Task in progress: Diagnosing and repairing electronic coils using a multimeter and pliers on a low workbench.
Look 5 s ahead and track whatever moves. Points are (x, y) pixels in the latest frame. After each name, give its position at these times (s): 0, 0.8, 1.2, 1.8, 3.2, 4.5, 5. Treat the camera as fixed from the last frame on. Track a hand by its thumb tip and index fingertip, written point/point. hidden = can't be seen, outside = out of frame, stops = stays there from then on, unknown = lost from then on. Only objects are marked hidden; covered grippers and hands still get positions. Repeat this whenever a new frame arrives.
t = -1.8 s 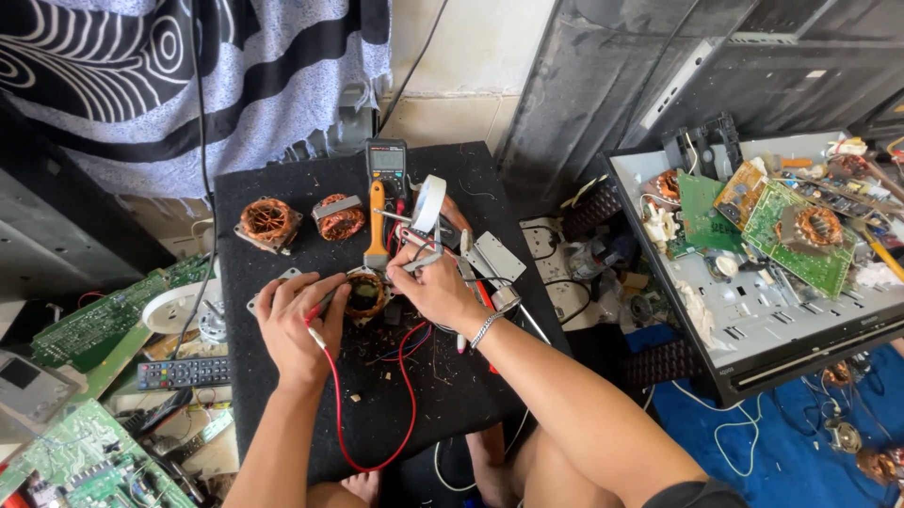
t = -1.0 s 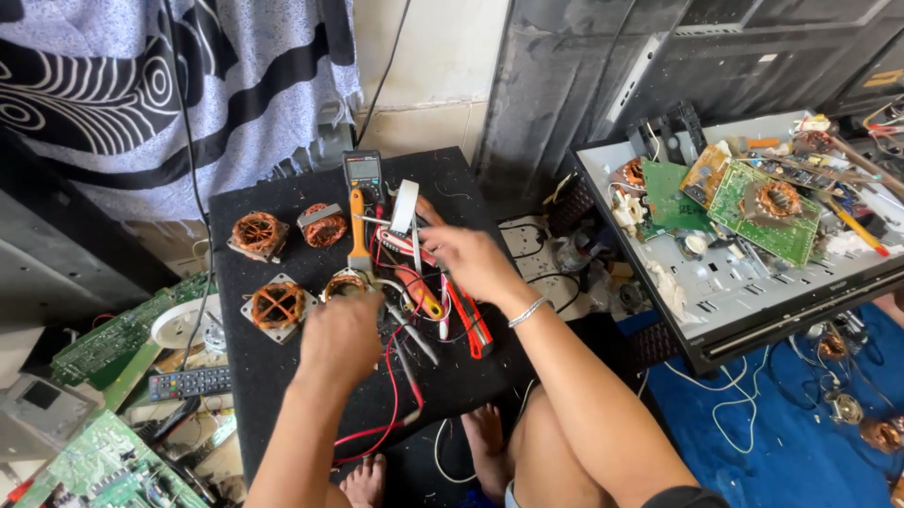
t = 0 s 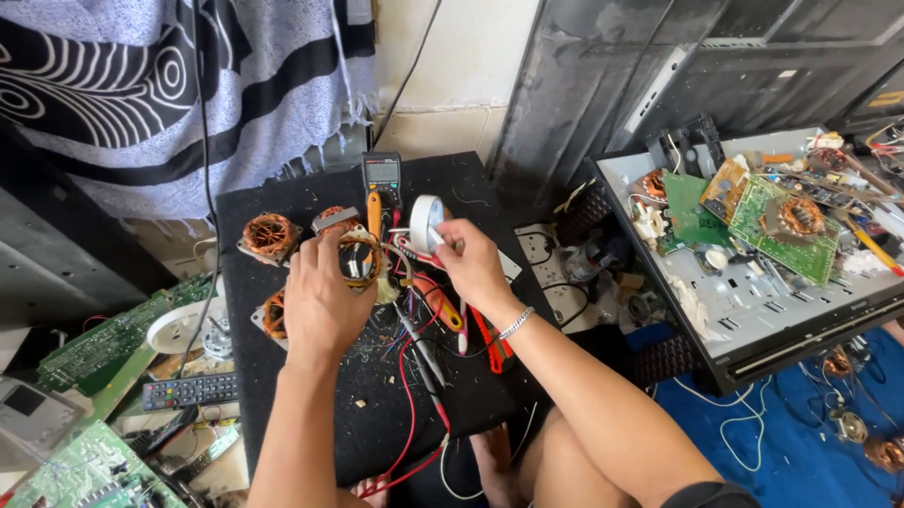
copper stator coil with lead wires: (355, 260) (356, 260) (362, 258) (366, 262) (371, 262) (389, 274) (382, 271)
white tape roll: (425, 224) (411, 239) (413, 243) (407, 268) (428, 287) stops
thin metal tweezers: (400, 230) hidden hidden (380, 243) (394, 237) (393, 246) (447, 210)
left hand: (371, 288)/(337, 230) (376, 288)/(335, 232) (376, 283)/(337, 227) (380, 283)/(342, 231) (381, 287)/(347, 234) (393, 302)/(379, 242) (383, 299)/(366, 240)
right hand: (439, 249)/(440, 230) (443, 252)/(442, 246) (421, 255)/(408, 248) (401, 249)/(393, 243) (408, 248)/(398, 247) (407, 249)/(406, 250) (433, 231)/(431, 246)

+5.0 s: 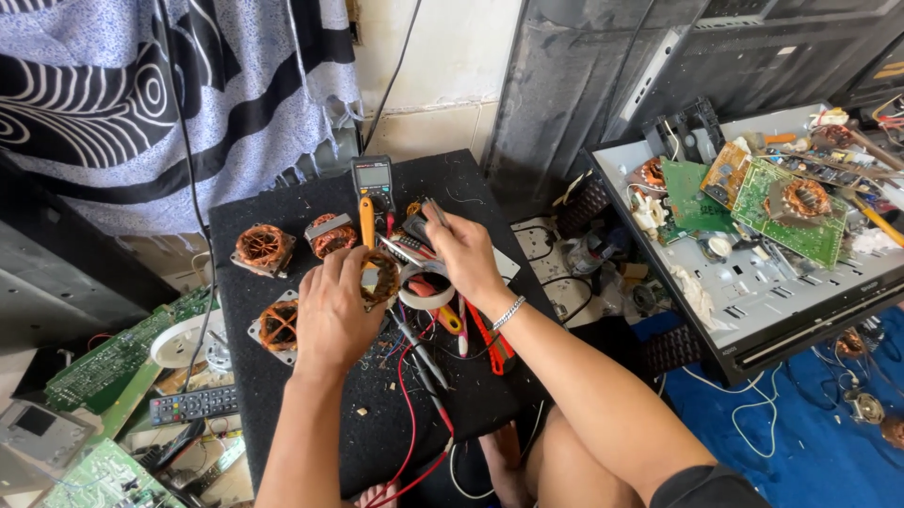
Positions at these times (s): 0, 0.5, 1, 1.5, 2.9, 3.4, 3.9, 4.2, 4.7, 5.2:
copper stator coil with lead wires: (374, 278) (354, 267) (256, 263) (298, 268) (302, 268) (317, 288) (308, 290) stops
red utility knife: (487, 339) (487, 339) (487, 339) (487, 339) (490, 361) (465, 339) (436, 287) (448, 288) (442, 273) (442, 273)
thin metal tweezers: (438, 214) (409, 230) (413, 232) hidden hidden hidden hidden hidden hidden hidden
left hand: (382, 306)/(362, 249) (375, 281)/(328, 238) (210, 282)/(270, 260) (243, 264)/(315, 258) (252, 276)/(279, 255) (249, 271)/(298, 241) (259, 266)/(281, 246) (249, 268)/(273, 250) (251, 267)/(276, 252) (257, 267)/(281, 254)
right hand: (427, 235)/(426, 251) (408, 253)/(423, 247) (427, 248)/(425, 238) (459, 246)/(454, 249) (454, 306)/(472, 286) (436, 288)/(432, 239) (444, 264)/(425, 208) (451, 253)/(437, 256) (500, 272)/(487, 264) (464, 280)/(465, 279)

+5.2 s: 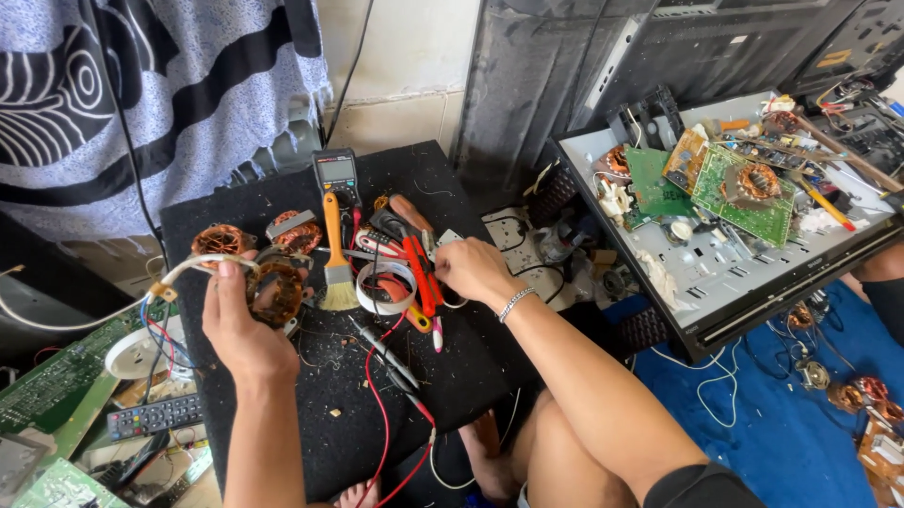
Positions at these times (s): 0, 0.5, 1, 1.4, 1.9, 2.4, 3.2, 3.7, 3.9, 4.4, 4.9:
copper stator coil with lead wires: (275, 292) (281, 294) (307, 283) (314, 285) (297, 283) (288, 284) (286, 278) (288, 264) (304, 267) (308, 283) (296, 281)
pink and white toothbrush: (436, 332) (431, 280) (350, 325) (330, 344) (341, 292) (346, 301) (329, 324) (305, 328) (283, 344) (274, 346) (288, 333)
left hand: (218, 266)/(245, 252) (227, 269)/(247, 260) (280, 259)/(298, 256) (317, 259)/(317, 254) (302, 255)/(293, 250) (291, 257)/(284, 256) (279, 252)/(288, 251) (265, 241)/(290, 247) (264, 243)/(298, 240) (238, 253)/(289, 248) (224, 262)/(276, 250)
right hand: (438, 273)/(439, 272) (429, 266)/(436, 268) (417, 310)/(402, 301) (390, 332)/(369, 314) (392, 316)/(359, 299) (368, 326)/(348, 314) (363, 335)/(333, 327) (364, 324)/(335, 317) (359, 320)/(333, 316) (353, 330)/(329, 324) (353, 309)/(326, 315)

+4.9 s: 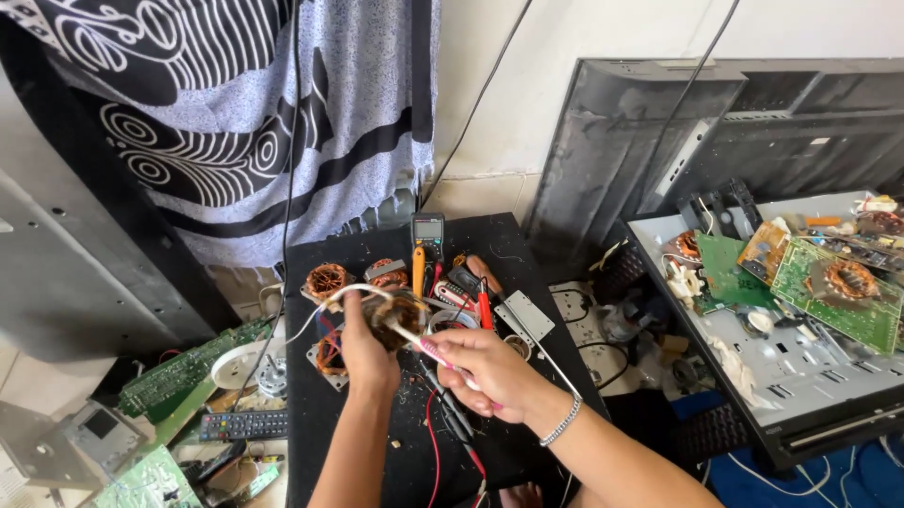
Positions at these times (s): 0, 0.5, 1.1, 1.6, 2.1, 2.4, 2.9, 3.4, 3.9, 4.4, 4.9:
copper stator coil with lead wires: (395, 319) (396, 319) (383, 326) (372, 317) (374, 316) (379, 319) (405, 316) (394, 300) (379, 303) stops
red utility knife: (484, 308) (484, 308) (484, 308) (484, 308) (484, 308) (484, 308) (488, 321) (508, 315) (536, 265) (485, 320) (456, 340)
pink and white toothbrush: (432, 351) (432, 354) (431, 359) (479, 316) (454, 332) (463, 351) stops
left hand: (347, 296)/(383, 292) (351, 288)/(381, 292) (345, 288)/(366, 302) (334, 288)/(341, 310) (350, 287)/(351, 307) (350, 297)/(362, 312) (369, 285)/(385, 291) (361, 275)/(373, 282) (331, 278)/(360, 280) (329, 280)/(372, 268) (337, 283)/(369, 271)
right hand: (443, 349)/(419, 351) (438, 354)/(419, 344) (445, 367)/(424, 349) (490, 339)/(476, 320) (472, 368)/(457, 347) (515, 304)/(505, 280) (484, 338)/(498, 315) (535, 319)/(525, 311) (558, 281)/(533, 281) (493, 346)/(483, 329) (467, 365)/(448, 322)

